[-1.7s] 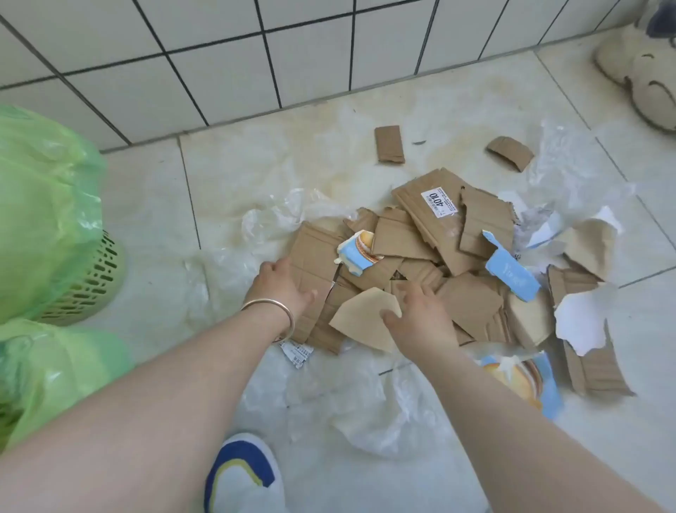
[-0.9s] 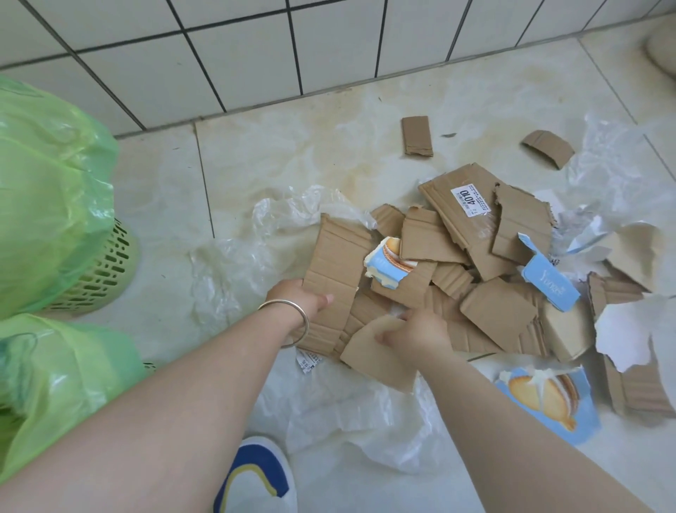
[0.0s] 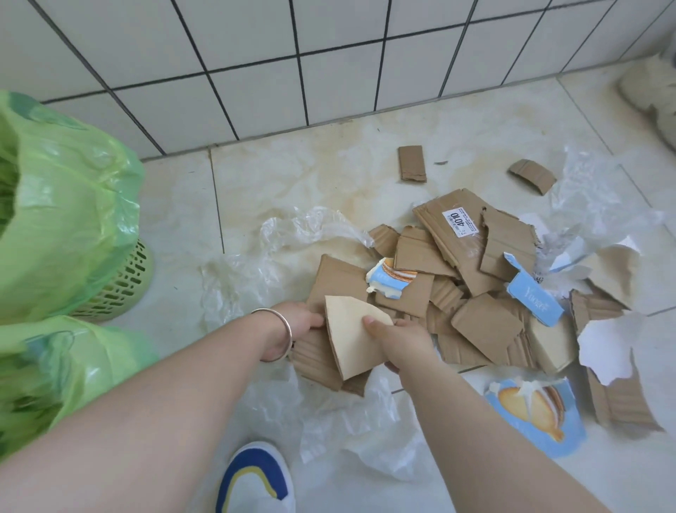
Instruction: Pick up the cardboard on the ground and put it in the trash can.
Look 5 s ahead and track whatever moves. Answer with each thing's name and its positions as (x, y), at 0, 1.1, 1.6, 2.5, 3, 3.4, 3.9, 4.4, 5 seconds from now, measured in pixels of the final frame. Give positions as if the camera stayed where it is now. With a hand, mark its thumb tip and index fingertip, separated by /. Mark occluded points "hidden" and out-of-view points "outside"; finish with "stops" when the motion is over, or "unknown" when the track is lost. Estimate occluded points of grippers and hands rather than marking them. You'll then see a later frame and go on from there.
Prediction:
long brown cardboard piece: (327, 307) outside outside outside hidden hidden hidden hidden hidden
tan and brown cardboard pieces: (354, 334) outside (9, 442) outside hidden hidden hidden hidden hidden
cardboard piece with white shipping label: (306, 354) (306, 354) (306, 354) (306, 354) (306, 354) (328, 330) (320, 317) (310, 280) (343, 279)
corrugated cardboard piece: hidden (381, 274) (381, 274) (381, 274) (381, 274) (381, 274) (381, 274) (380, 271) (410, 273)
left hand: (325, 322)/(332, 320) outside (9, 463)/(34, 455) outside (280, 342)/(282, 324) (316, 342)/(292, 305) (316, 332)/(308, 321) (313, 289)/(312, 284) (341, 288)/(342, 280)
right hand: (366, 315)/(374, 321) outside (51, 464)/(60, 434) outside (380, 403)/(365, 399) (341, 371)/(330, 371) (340, 354)/(345, 342) (370, 289)/(371, 300) (427, 293)/(415, 301)

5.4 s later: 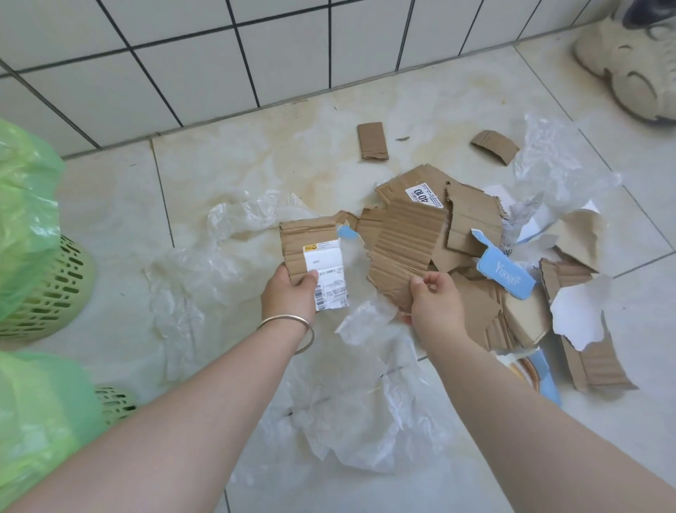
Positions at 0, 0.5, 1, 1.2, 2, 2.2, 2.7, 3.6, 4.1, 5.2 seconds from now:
cardboard piece with white shipping label: (315, 262) (320, 247) (354, 231) (372, 227) (385, 222) (369, 210) outside hidden hidden hidden
corrugated cardboard piece: (405, 250) (365, 264) (326, 246) (346, 239) (357, 243) (337, 237) outside outside hidden hidden
large cardboard with 4010 sticker: (420, 193) (420, 193) (420, 193) (422, 201) (418, 186) (428, 154) (196, 130) outside outside hidden
left hand: (318, 269)/(318, 266) (335, 259)/(338, 264) (332, 235)/(333, 237) (351, 229)/(351, 229) (366, 235)/(366, 234) (344, 225)/(344, 225) outside outside outside (463, 337)/(462, 319)
right hand: (416, 273)/(413, 275) (390, 287)/(387, 288) (422, 238)/(435, 212) (410, 234)/(463, 197) (457, 224)/(456, 197) (459, 201)/(449, 185) (128, 183)/(199, 166) outside/(3, 501) outside (519, 341)/(510, 354)

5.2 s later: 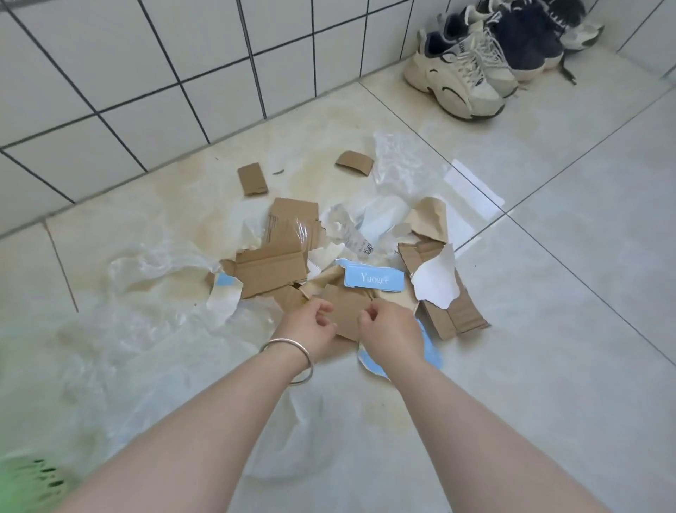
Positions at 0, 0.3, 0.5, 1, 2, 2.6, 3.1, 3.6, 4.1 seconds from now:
bunch of brown cardboard scraps: (345, 312) (345, 312) (346, 309) (345, 317) (340, 314) (352, 359) (337, 343) (76, 332) outside
folded tan cardboard scrap: (399, 300) (399, 300) (380, 299) (395, 300) (429, 301) (412, 377) (400, 356) (180, 313) outside
blue Yoose card with white back: (373, 277) (373, 277) (371, 276) (365, 275) (427, 258) (419, 333) (406, 313) (241, 229) outside
blue packaging with bread picture: (399, 354) (399, 354) (399, 354) (399, 354) (399, 354) (398, 410) (384, 392) (191, 374) outside
left hand: (330, 321)/(332, 307) (341, 312)/(319, 285) (345, 319)/(316, 283) (339, 323)/(322, 304) (335, 312)/(329, 306) (351, 355)/(336, 353) (333, 342)/(319, 340) (57, 324)/(54, 316) outside
right hand: (370, 311)/(368, 324) (388, 301)/(389, 277) (390, 310)/(385, 271) (388, 302)/(376, 266) (436, 295)/(437, 305) (415, 376)/(421, 384) (405, 356)/(407, 360) (193, 308)/(193, 310) outside

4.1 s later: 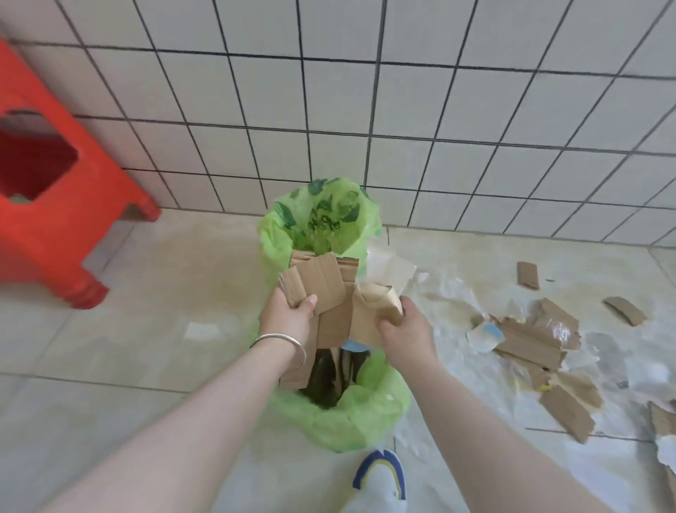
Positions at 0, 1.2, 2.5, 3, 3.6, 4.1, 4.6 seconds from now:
bunch of brown cardboard scraps: (319, 294) (324, 331) hidden hidden hidden hidden hidden
folded tan cardboard scrap: (375, 310) (342, 324) hidden hidden hidden hidden hidden
blue Yoose card with white back: (389, 267) (590, 474) stops
small blue and white packaging scrap: (485, 335) (485, 335) (485, 335) (489, 331) (506, 347) (504, 342) (504, 338)
rectangular creased cardboard piece: (529, 345) (529, 345) (529, 345) (526, 344) (537, 343) (591, 366) (545, 366)
brown cardboard strips: (528, 369) (528, 369) (528, 369) (528, 369) (528, 369) (528, 369) (510, 323)
left hand: (311, 294)/(302, 289) (332, 330)/(310, 305) (576, 369)/(576, 360) (498, 338)/(480, 323) (510, 348)/(490, 336) (507, 340)/(496, 344) (507, 342)/(497, 345)
right hand: (385, 318)/(384, 304) (339, 325)/(353, 301) (594, 365)/(587, 363) (549, 357)/(560, 360) (540, 352)/(542, 350) (602, 368)/(610, 368) (546, 349)/(551, 358)

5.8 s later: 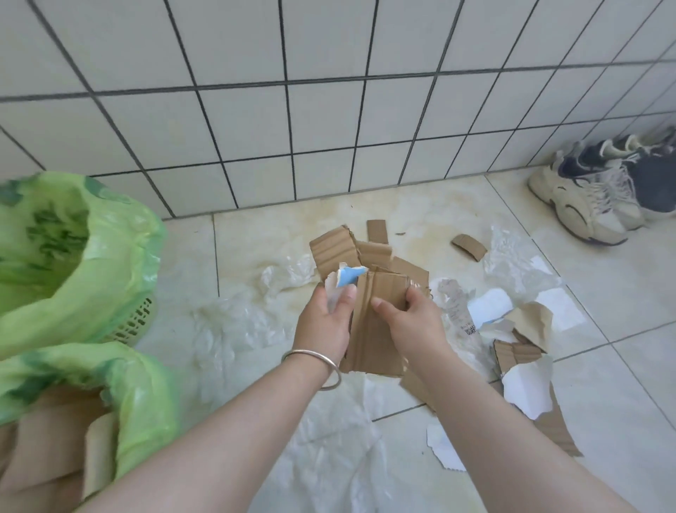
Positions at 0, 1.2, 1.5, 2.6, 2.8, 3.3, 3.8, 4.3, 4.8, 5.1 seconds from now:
small blue and white packaging scrap: (343, 281) outside outside hidden hidden hidden hidden hidden hidden hidden
rectangular creased cardboard piece: (377, 323) (71, 432) (91, 439) (91, 472) (54, 468) (54, 468) hidden hidden hidden hidden
small cardboard piece with tan paper: (415, 387) (415, 387) (415, 387) (415, 387) (415, 387) (415, 387) (415, 387) (415, 387) (421, 368) (414, 369)
left hand: (351, 284)/(351, 286) outside (6, 455)/(2, 454) outside (113, 461)/(131, 419) (391, 421)/(403, 413) (406, 387)/(412, 375) (397, 343)/(398, 332) (402, 336)/(397, 335) (404, 339)/(395, 333)
right hand: (373, 294)/(380, 296) outside/(19, 402) (23, 448)/(44, 416) (60, 489)/(80, 440) (140, 484)/(150, 437) (404, 434)/(399, 411) (433, 392)/(428, 377) (419, 376)/(436, 330) (418, 371)/(430, 342) (422, 374)/(422, 358)

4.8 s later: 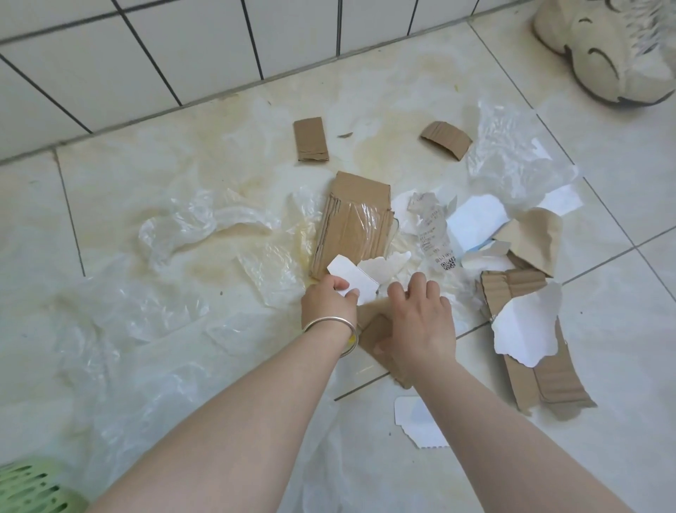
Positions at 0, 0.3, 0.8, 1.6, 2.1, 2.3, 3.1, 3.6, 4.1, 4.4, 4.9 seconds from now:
white paper scrap: (359, 275) (364, 278) (349, 251) (334, 233) (379, 287) (388, 317) (481, 319) (471, 313) (383, 289) (170, 312) outside
small cardboard piece with tan paper: (380, 331) (371, 335) (384, 324) (364, 258) (412, 319) (420, 350) (506, 346) (498, 349) (430, 330) (238, 363) hidden
cardboard piece with clear tape: (354, 222) (354, 222) (354, 222) (358, 202) (388, 256) (405, 279) (487, 283) (482, 284) (411, 234) (214, 217) outside
long torn cardboard with white paper: (531, 335) (531, 335) (531, 335) (531, 335) (531, 335) (531, 335) (531, 335) (537, 349) (497, 323) (321, 343) outside
left hand: (353, 288)/(348, 286) (356, 293)/(342, 288) (343, 258)/(337, 271) (337, 247)/(329, 251) (390, 307)/(392, 319) (434, 343)/(412, 329) (507, 334)/(491, 333) (495, 327)/(480, 326) (423, 303)/(398, 299) (199, 332)/(203, 316) unknown
right hand: (378, 332)/(393, 290) (383, 337)/(382, 316) (375, 296)/(397, 300) (366, 240)/(371, 241) (411, 295)/(416, 298) (420, 326)/(429, 329) (559, 335)/(544, 328) (550, 339)/(555, 361) (511, 303)/(502, 332) (314, 289)/(306, 314) unknown

